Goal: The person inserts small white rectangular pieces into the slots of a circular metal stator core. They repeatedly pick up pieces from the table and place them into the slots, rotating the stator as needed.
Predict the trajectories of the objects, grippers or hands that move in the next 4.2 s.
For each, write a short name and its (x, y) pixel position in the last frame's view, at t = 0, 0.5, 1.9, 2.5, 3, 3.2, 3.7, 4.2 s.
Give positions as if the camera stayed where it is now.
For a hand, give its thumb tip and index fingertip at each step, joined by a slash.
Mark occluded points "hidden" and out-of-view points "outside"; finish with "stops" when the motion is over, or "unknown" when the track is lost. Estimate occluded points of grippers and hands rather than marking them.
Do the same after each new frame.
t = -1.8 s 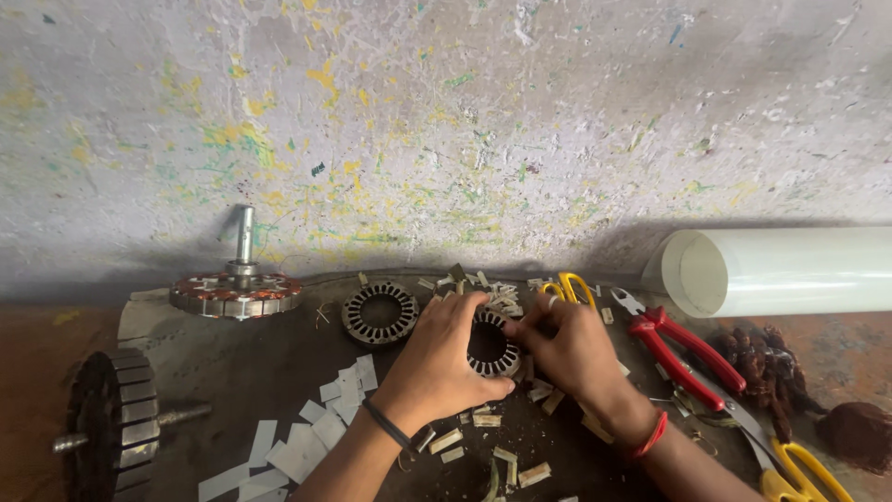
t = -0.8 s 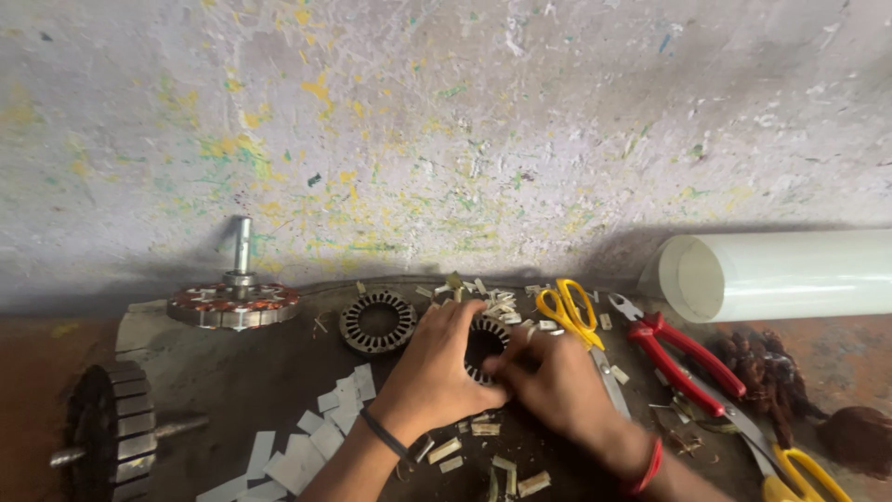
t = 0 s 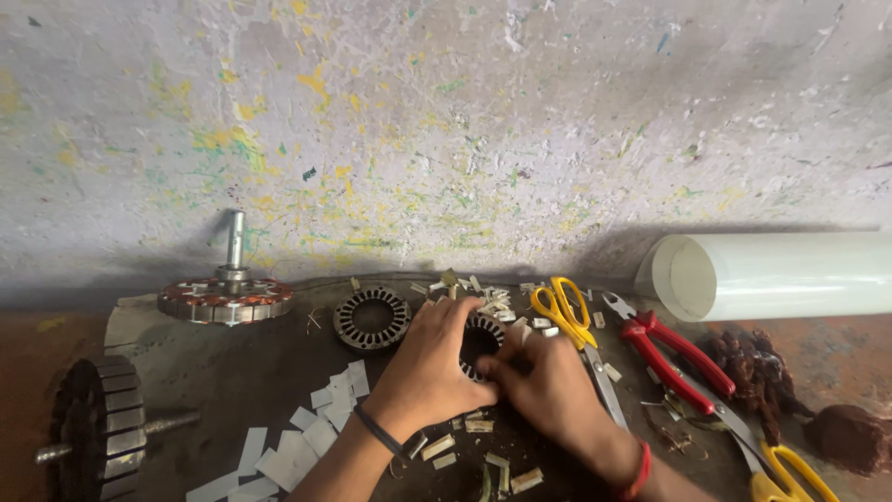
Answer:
left hand: (490, 384)/(478, 298) (498, 385)/(478, 302) (488, 388)/(489, 312) (507, 392)/(482, 299) stops
right hand: (490, 352)/(504, 345) (501, 343)/(517, 346) (517, 334)/(522, 333) (506, 329)/(522, 327) (502, 331)/(516, 329) (506, 335)/(522, 333) stops

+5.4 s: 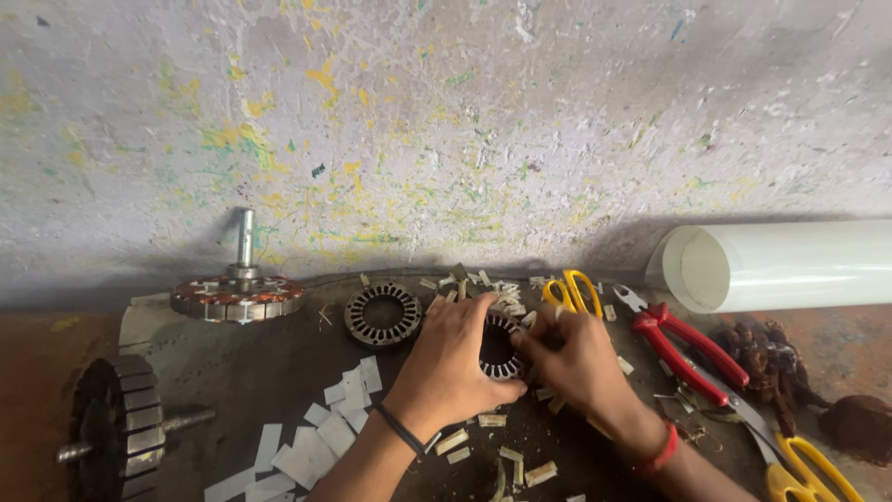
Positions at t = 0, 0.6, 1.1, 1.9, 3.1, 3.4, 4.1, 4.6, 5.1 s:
right hand: (518, 332)/(542, 340) (516, 336)/(534, 338) (516, 326)/(532, 325) (520, 337)/(535, 339) (515, 357)/(525, 357) (519, 344)/(529, 342) (513, 352)/(524, 347) (547, 307)/(556, 315) (532, 330)/(538, 328)

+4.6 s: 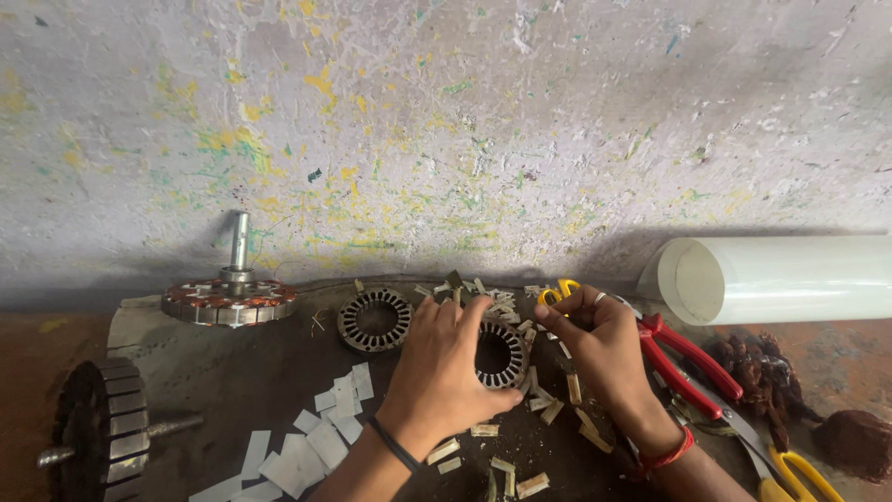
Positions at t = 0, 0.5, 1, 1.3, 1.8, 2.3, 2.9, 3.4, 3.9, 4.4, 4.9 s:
right hand: (542, 315)/(551, 323) (526, 337)/(533, 336) (516, 349)/(522, 345) (514, 354)/(524, 355) (515, 353)/(526, 350) (519, 356)/(515, 352) (521, 359)/(528, 352) (522, 362)/(518, 359) (515, 370)/(513, 366) (507, 377)/(521, 380) (506, 385)/(513, 382)

